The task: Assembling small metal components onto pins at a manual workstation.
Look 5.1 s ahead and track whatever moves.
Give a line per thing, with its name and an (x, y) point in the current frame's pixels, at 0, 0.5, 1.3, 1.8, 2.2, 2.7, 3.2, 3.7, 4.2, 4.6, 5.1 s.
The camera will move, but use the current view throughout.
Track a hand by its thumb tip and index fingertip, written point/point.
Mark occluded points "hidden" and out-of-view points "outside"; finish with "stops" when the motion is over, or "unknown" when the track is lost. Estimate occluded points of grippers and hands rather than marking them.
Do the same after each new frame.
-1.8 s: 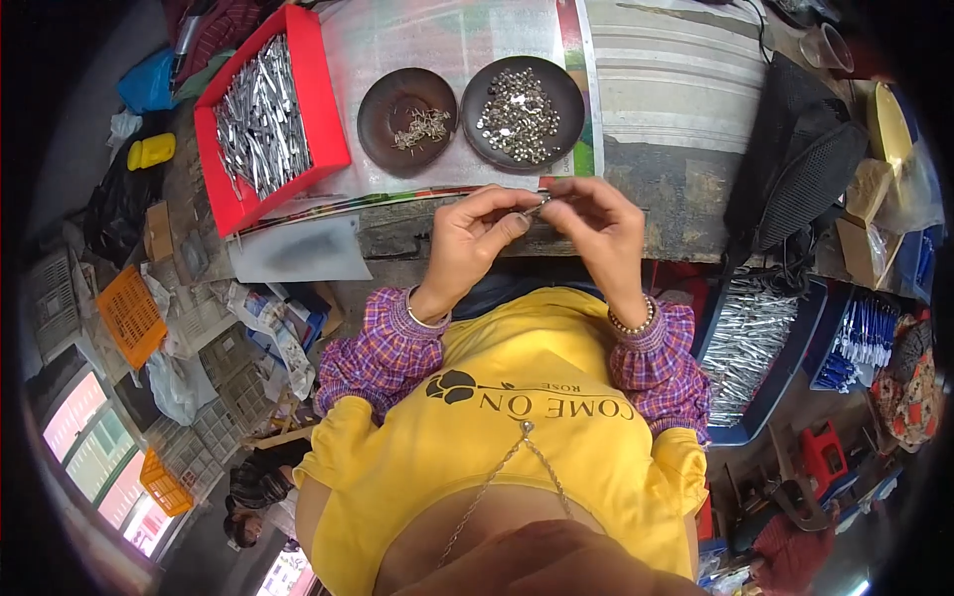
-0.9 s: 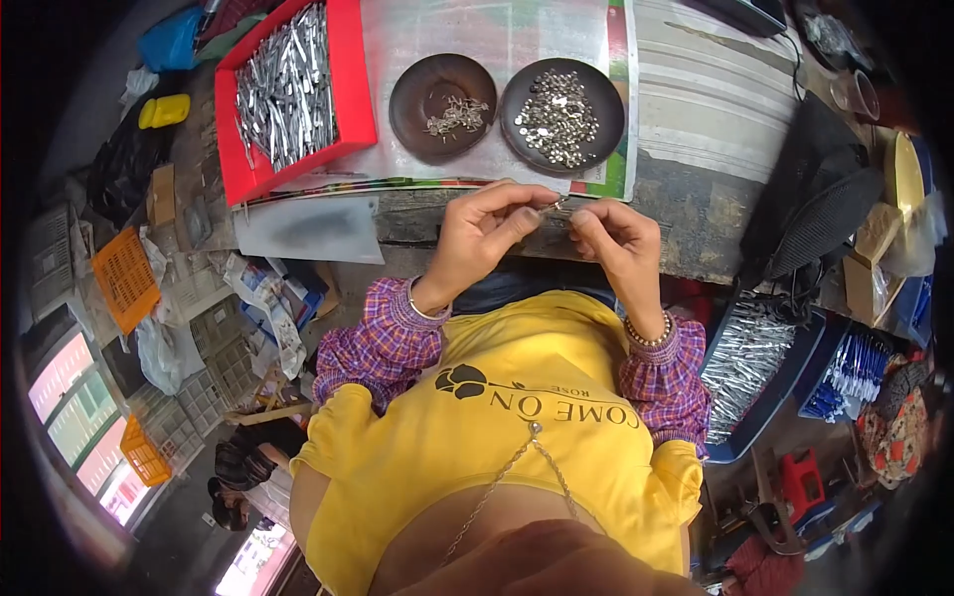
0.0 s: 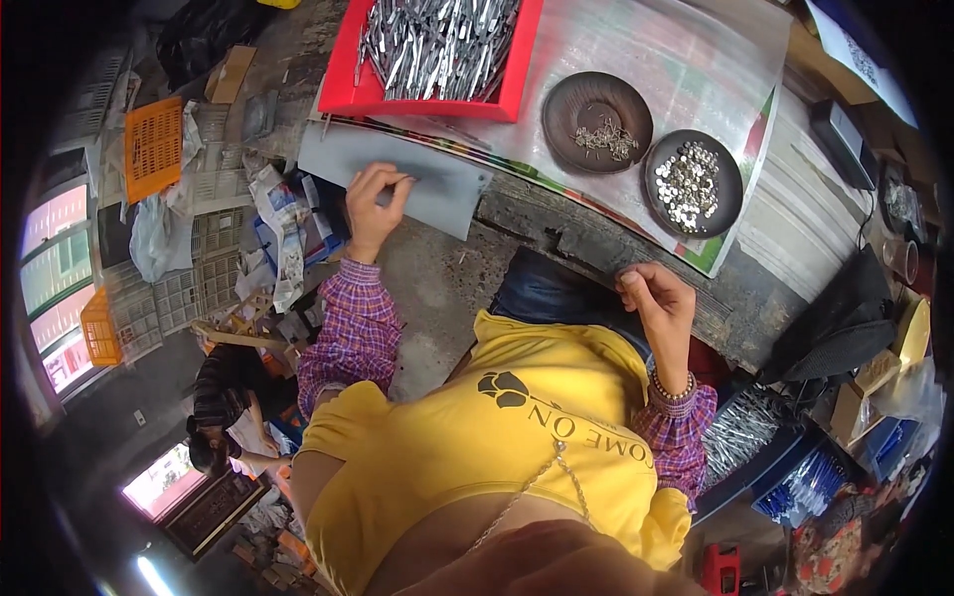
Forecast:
slim silver metal pin: (405, 177) (584, 234) (661, 266) (671, 284) (675, 291) (701, 356) (663, 509) hidden hidden hidden hidden
left hand: (409, 178)/(404, 178) (578, 223)/(579, 223) (652, 256)/(661, 245) (651, 281)/(664, 269) (655, 292)/(669, 288) (669, 301)/(672, 305) (660, 304)/(663, 309) (646, 313)/(658, 315) (577, 200)/(583, 191) (437, 79)/(432, 58) (418, 72)/(425, 49)
right hand: (628, 274)/(622, 277) (623, 284)/(619, 274) (673, 285)/(676, 271) (687, 296)/(688, 287) (681, 296)/(679, 295) (726, 355)/(711, 345) (671, 510)/(665, 515) (707, 479)/(702, 479) (701, 368)/(705, 361) (633, 330)/(638, 322) (625, 304)/(630, 297)

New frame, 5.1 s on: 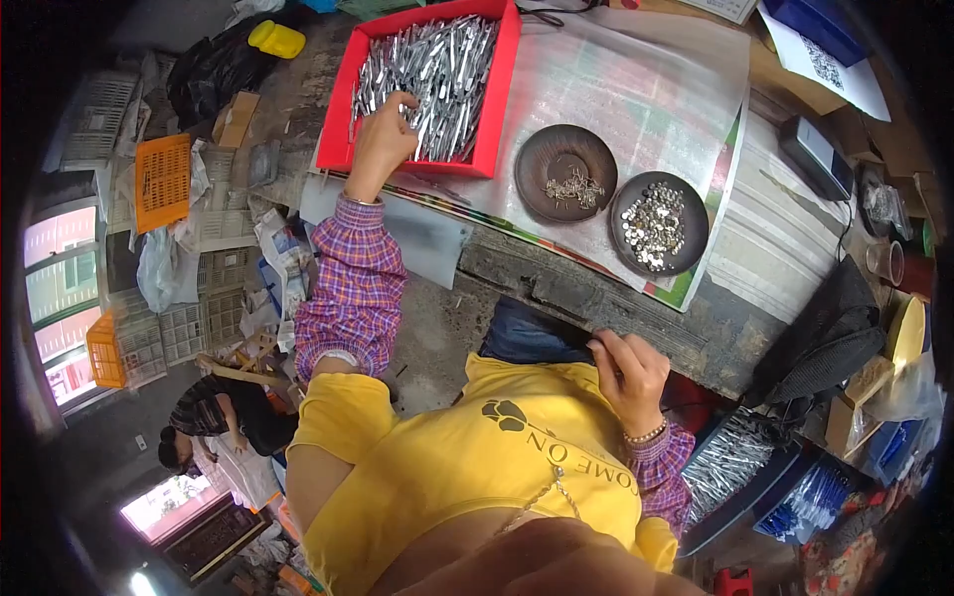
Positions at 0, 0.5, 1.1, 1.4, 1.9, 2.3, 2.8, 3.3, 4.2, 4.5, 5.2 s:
slim silver metal pin: hidden hidden (390, 130) (395, 131) (414, 140) (419, 115) (593, 320) (608, 322) (610, 322) (621, 327) (624, 315)
left hand: (407, 128)/(413, 105) (381, 118)/(387, 97) (352, 117)/(355, 93) (361, 109)/(366, 89) (392, 112)/(403, 98) (376, 105)/(386, 88) (589, 299)/(608, 293) (557, 190)/(569, 173) (568, 187)/(572, 180) (558, 183)/(563, 175) (608, 297)/(618, 291)
right hand: (599, 342)/(604, 336) (600, 338)/(604, 331) (592, 338)/(597, 327) (592, 342)/(596, 331) (593, 344)/(594, 333) (592, 343)/(595, 327) (599, 340)/(602, 315) (611, 336)/(602, 316) (615, 334)/(600, 316) (629, 326)/(606, 310) (626, 326)/(614, 306)

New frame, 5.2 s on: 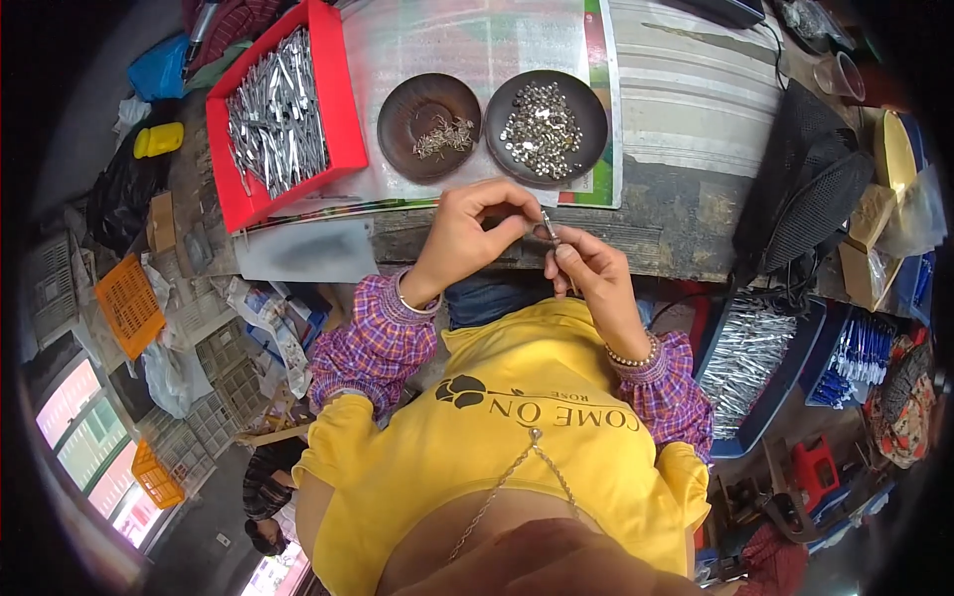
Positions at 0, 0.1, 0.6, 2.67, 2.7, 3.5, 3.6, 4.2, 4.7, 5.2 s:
slim silver metal pin: (555, 238) (552, 236) (549, 234) (503, 235) (495, 233) (518, 212) (518, 211) (539, 223) (540, 226) (548, 223)
left hand: (525, 228)/(532, 216) (528, 228)/(533, 215) (529, 229)/(528, 210) (495, 216)/(502, 206) (492, 215)/(499, 206) (512, 218)/(511, 203) (514, 219)/(513, 201) (532, 234)/(542, 207) (534, 237)/(545, 216) (539, 233)/(551, 216)
right hand: (560, 248)/(542, 233) (559, 251)/(543, 232) (556, 252)/(552, 228) (562, 248)/(556, 224) (565, 244)/(560, 219) (578, 189)/(573, 169) (577, 193)/(576, 175) (557, 230)/(563, 216) (560, 223)/(570, 210) (567, 225)/(563, 216)

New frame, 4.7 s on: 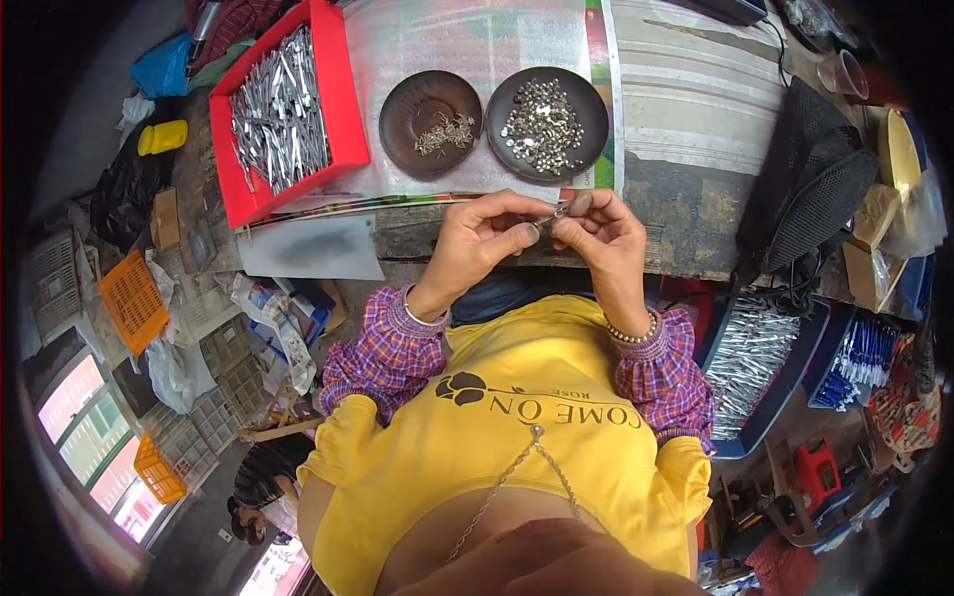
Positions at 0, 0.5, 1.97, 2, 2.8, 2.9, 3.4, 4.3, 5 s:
slim silver metal pin: (543, 222) (550, 219) (554, 221) (550, 223) (554, 226) (557, 229) (559, 226) (512, 141) (549, 105)
left hand: (536, 233)/(547, 212) (541, 229)/(553, 212) (546, 234)/(558, 217) (545, 234)/(557, 216) (545, 236)/(557, 219) (545, 238)/(558, 221) (549, 235)/(562, 217) (510, 147)/(523, 126) (543, 109)/(556, 93)
right hand: (562, 219)/(572, 207) (569, 221)/(566, 212) (581, 214)/(579, 197) (580, 214)/(579, 198) (584, 214)/(577, 202) (594, 211)/(586, 202) (579, 224)/(579, 226) (575, 231)/(565, 236) (568, 241)/(558, 245)

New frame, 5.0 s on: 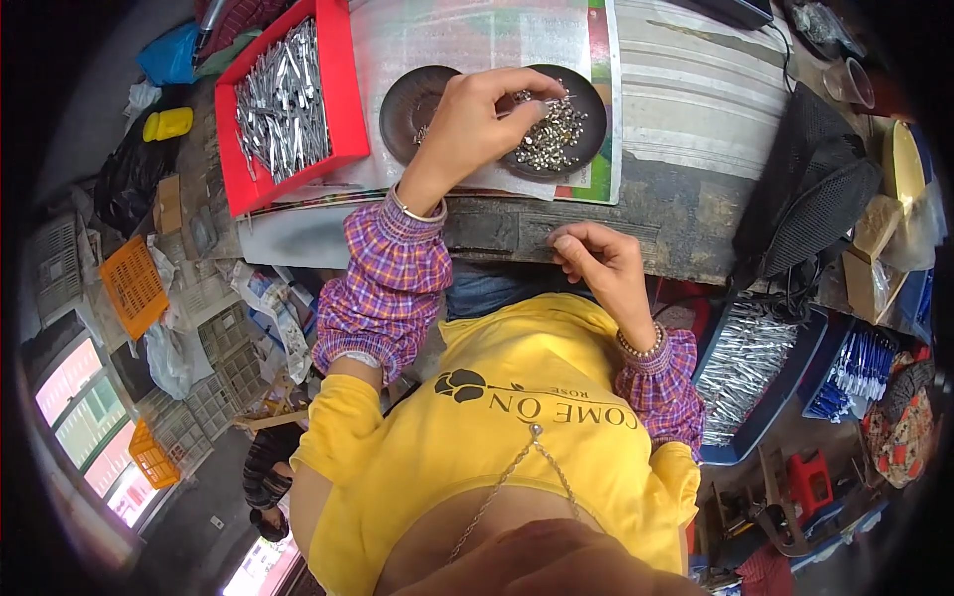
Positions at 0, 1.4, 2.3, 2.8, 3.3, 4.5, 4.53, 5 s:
slim silver metal pin: (546, 103) (547, 225) (329, 237) (433, 227) (537, 243) (593, 284) (591, 286) (679, 320)
left hand: (539, 107)/(553, 91) (531, 234)/(549, 220) (334, 232)/(329, 235) (423, 231)/(427, 208) (527, 251)/(535, 234) (575, 293)/(585, 282) (575, 295)/(585, 283) (593, 331)/(613, 319)
right hand: (562, 239)/(552, 242) (558, 229)/(553, 237) (536, 245)/(532, 248) (513, 255)/(507, 247) (551, 258)/(560, 243) (603, 299)/(600, 288) (604, 298)/(599, 288) (692, 319)/(674, 312)

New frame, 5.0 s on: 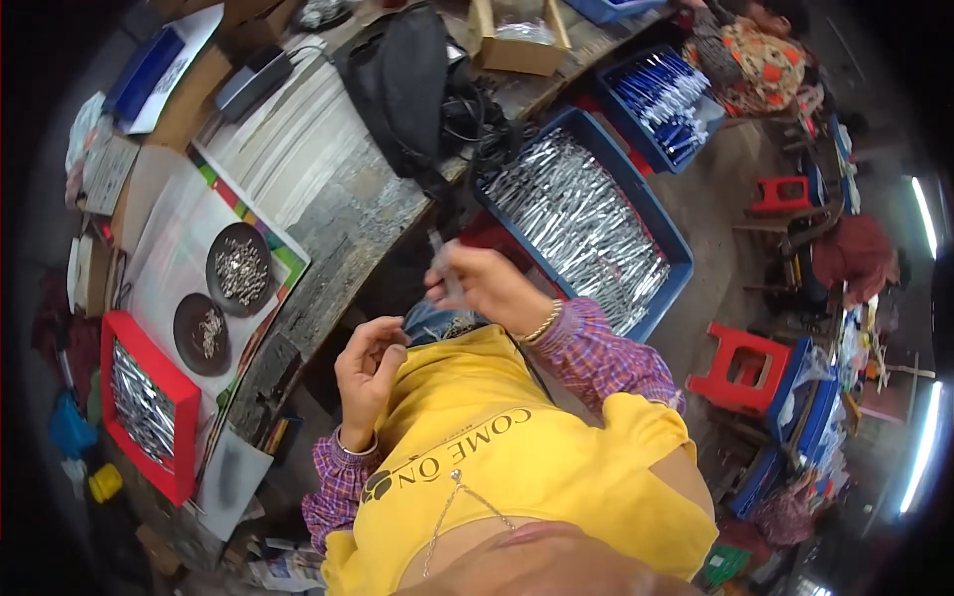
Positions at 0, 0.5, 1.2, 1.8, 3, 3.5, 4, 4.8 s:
slim silver metal pin: hidden hidden hidden hidden (337, 382) (345, 350) (336, 335) (334, 329)
left hand: (397, 348)/(396, 324) (403, 333)/(406, 315) (138, 421)/(131, 417) (134, 395)/(132, 401) (316, 380)/(314, 365) (212, 343)/(203, 333) (207, 342)/(203, 340) (266, 348)/(265, 340)
right hand: (449, 252)/(438, 267) (603, 195)/(590, 189) (436, 255)/(425, 248) (389, 321)/(383, 322) (344, 373)/(341, 381) (347, 353)/(343, 356) (338, 333)/(330, 336) (333, 322)/(322, 324)

